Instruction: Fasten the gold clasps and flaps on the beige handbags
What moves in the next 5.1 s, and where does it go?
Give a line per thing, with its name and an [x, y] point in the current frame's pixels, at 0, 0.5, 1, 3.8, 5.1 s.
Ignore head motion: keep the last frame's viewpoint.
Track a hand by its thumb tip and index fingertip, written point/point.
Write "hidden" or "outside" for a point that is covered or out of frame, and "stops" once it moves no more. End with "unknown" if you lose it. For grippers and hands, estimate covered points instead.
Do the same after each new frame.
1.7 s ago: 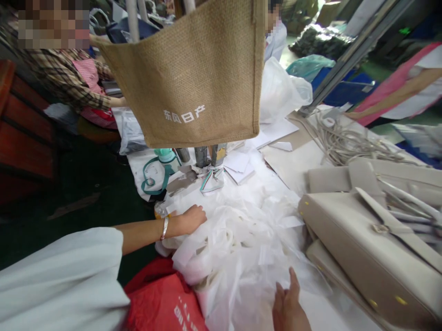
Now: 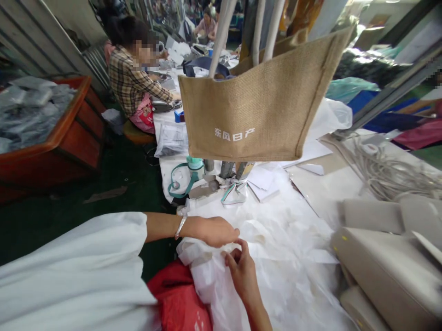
pile of translucent white wrapping: [245, 262] [254, 271] stops
translucent white wrapping strip: [233, 248] [253, 234] [259, 259] [256, 259] [249, 291]
left hand: [224, 244]/[233, 241] [256, 228]/[262, 225] [259, 259]/[255, 263] [260, 248]/[250, 258] [240, 291]/[241, 297]
right hand: [228, 252]/[232, 244] [247, 249]/[240, 253] [259, 285]/[263, 268] [277, 306]/[262, 303] unknown

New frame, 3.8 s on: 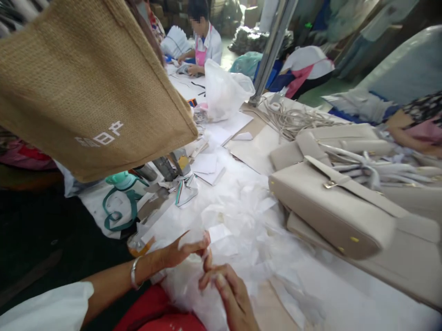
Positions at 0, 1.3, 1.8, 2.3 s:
translucent white wrapping strip: [205, 250] [205, 285] [224, 276] [221, 272]
left hand: [205, 237]/[201, 252] [196, 292]/[199, 298] unknown

